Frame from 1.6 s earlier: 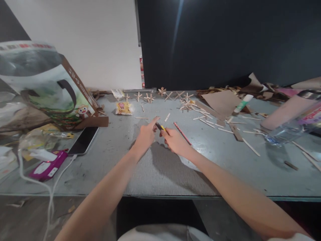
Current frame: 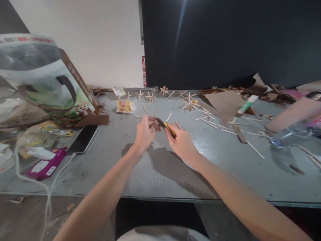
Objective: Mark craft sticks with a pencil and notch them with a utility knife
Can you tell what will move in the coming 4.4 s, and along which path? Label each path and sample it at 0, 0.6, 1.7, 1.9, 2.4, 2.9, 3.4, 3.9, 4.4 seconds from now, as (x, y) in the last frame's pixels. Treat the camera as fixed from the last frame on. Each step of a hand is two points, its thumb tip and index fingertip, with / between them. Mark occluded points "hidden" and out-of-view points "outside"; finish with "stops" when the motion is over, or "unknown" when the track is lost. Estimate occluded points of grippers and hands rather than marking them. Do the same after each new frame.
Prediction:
yellow and black utility knife: (168, 129) (170, 127) (169, 134) (180, 125) (191, 124) (179, 133) (178, 134) (177, 135) (170, 136)
wooden craft stick: (152, 121) (157, 116) (154, 120) (159, 130) (165, 141) stops
left hand: (158, 122)/(155, 123) (159, 120)/(157, 122) (156, 121)/(155, 124) (164, 126)/(161, 130) (164, 131)/(161, 138) (166, 142)/(168, 136) (166, 143)/(168, 136) (166, 143)/(168, 136) (169, 146)/(168, 138)
right hand: (166, 130)/(163, 134) (166, 128)/(167, 136) (165, 126)/(167, 133) (173, 115)/(175, 121) (188, 125)/(185, 127) (177, 134)/(174, 135) (176, 135)/(172, 138) (176, 135)/(170, 137) (180, 135)/(176, 137)

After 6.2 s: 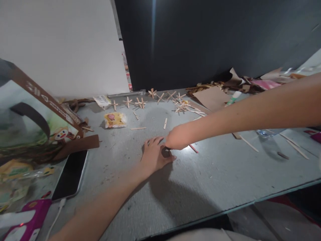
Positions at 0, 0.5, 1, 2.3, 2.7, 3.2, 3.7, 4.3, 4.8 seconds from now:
yellow and black utility knife: (167, 147) (169, 147) (170, 146) (192, 142) (192, 157) (191, 161) (186, 159) (186, 156) (185, 156)
wooden craft stick: (170, 153) (171, 154) (172, 153) (169, 150) (167, 148) (167, 145) stops
left hand: (177, 158)/(169, 149) (175, 158)/(170, 148) (176, 157)/(170, 148) (175, 158)/(168, 142) (173, 157)/(166, 142) (171, 152)/(166, 139) stops
right hand: (175, 145)/(177, 149) (173, 147)/(171, 145) (172, 142)/(170, 139) (176, 139)/(181, 142) (175, 150)/(181, 153) (175, 153)/(181, 156) stops

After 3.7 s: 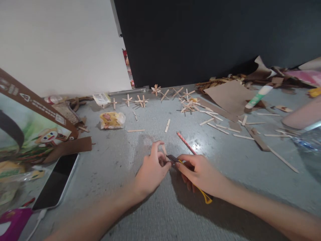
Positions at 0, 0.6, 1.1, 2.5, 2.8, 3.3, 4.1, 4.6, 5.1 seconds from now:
left hand: (168, 163)/(165, 146) (168, 163)/(166, 145) (168, 162)/(165, 145) (166, 163)/(167, 145) (167, 160)/(166, 144) (169, 155)/(168, 147) (168, 152)/(167, 166) (166, 149)/(165, 165) (166, 152)/(168, 160)
right hand: (174, 166)/(181, 173) (176, 165)/(184, 173) (176, 164)/(183, 174) (175, 165)/(183, 175) (173, 164)/(179, 172) (176, 161)/(182, 172) (174, 162)/(179, 171) (174, 161)/(182, 174) (179, 159)/(186, 171)

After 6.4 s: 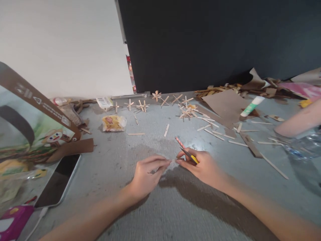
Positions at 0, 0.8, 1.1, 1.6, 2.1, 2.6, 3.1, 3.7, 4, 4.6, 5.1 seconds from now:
yellow and black utility knife: (191, 157) (185, 157) (181, 164) (178, 164) (177, 164) (175, 164) (171, 164) (177, 165) (175, 163) stops
wooden craft stick: (165, 165) (173, 162) (171, 164) (170, 164) stops
right hand: (177, 160)/(179, 162) (183, 158)/(183, 162) (185, 163)/(185, 167) (186, 164)/(181, 167) (186, 164)/(179, 166) (190, 168)/(179, 167) (186, 162)/(182, 169) (188, 165)/(178, 165) (188, 164)/(179, 166) stops

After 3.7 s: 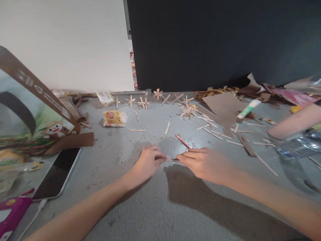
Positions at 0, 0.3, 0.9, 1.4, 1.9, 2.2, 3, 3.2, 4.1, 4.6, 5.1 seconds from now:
yellow and black utility knife: (177, 160) (176, 159) (175, 159) (173, 158) (172, 158) (173, 159) (177, 158) (176, 158) (184, 154) (180, 157) (179, 156)
right hand: (188, 160)/(178, 160) (188, 160)/(179, 161) (189, 160)/(180, 162) (191, 160)/(182, 162) (186, 157)/(184, 162) (182, 159)/(183, 163) (184, 157)/(182, 161) (183, 158)/(182, 162) (182, 153)/(180, 157) (181, 158)/(179, 160) (181, 159)/(177, 160)

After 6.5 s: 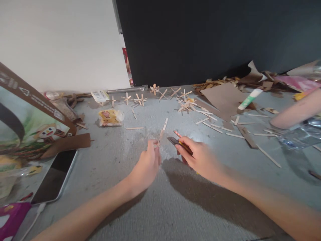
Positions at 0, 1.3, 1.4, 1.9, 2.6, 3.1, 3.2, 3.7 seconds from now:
yellow and black utility knife: (183, 146) (180, 152) (180, 152) (170, 148) (168, 150) (164, 149) stops
wooden craft stick: (160, 137) (162, 152) (161, 155) (162, 152) (162, 153) stops
left hand: (157, 153)/(160, 151) (160, 156)/(155, 172) (158, 151)/(157, 161) (164, 161)/(164, 150) (163, 162)/(163, 151) (164, 162)/(163, 150) (165, 161)/(163, 150) (168, 159)/(162, 150)
right hand: (176, 148)/(179, 154) (177, 152)/(179, 157) (177, 153)/(181, 157) (174, 149)/(175, 147) (171, 151)/(175, 148) (176, 150)/(175, 152) (174, 150)/(173, 152) (170, 154)/(169, 153)

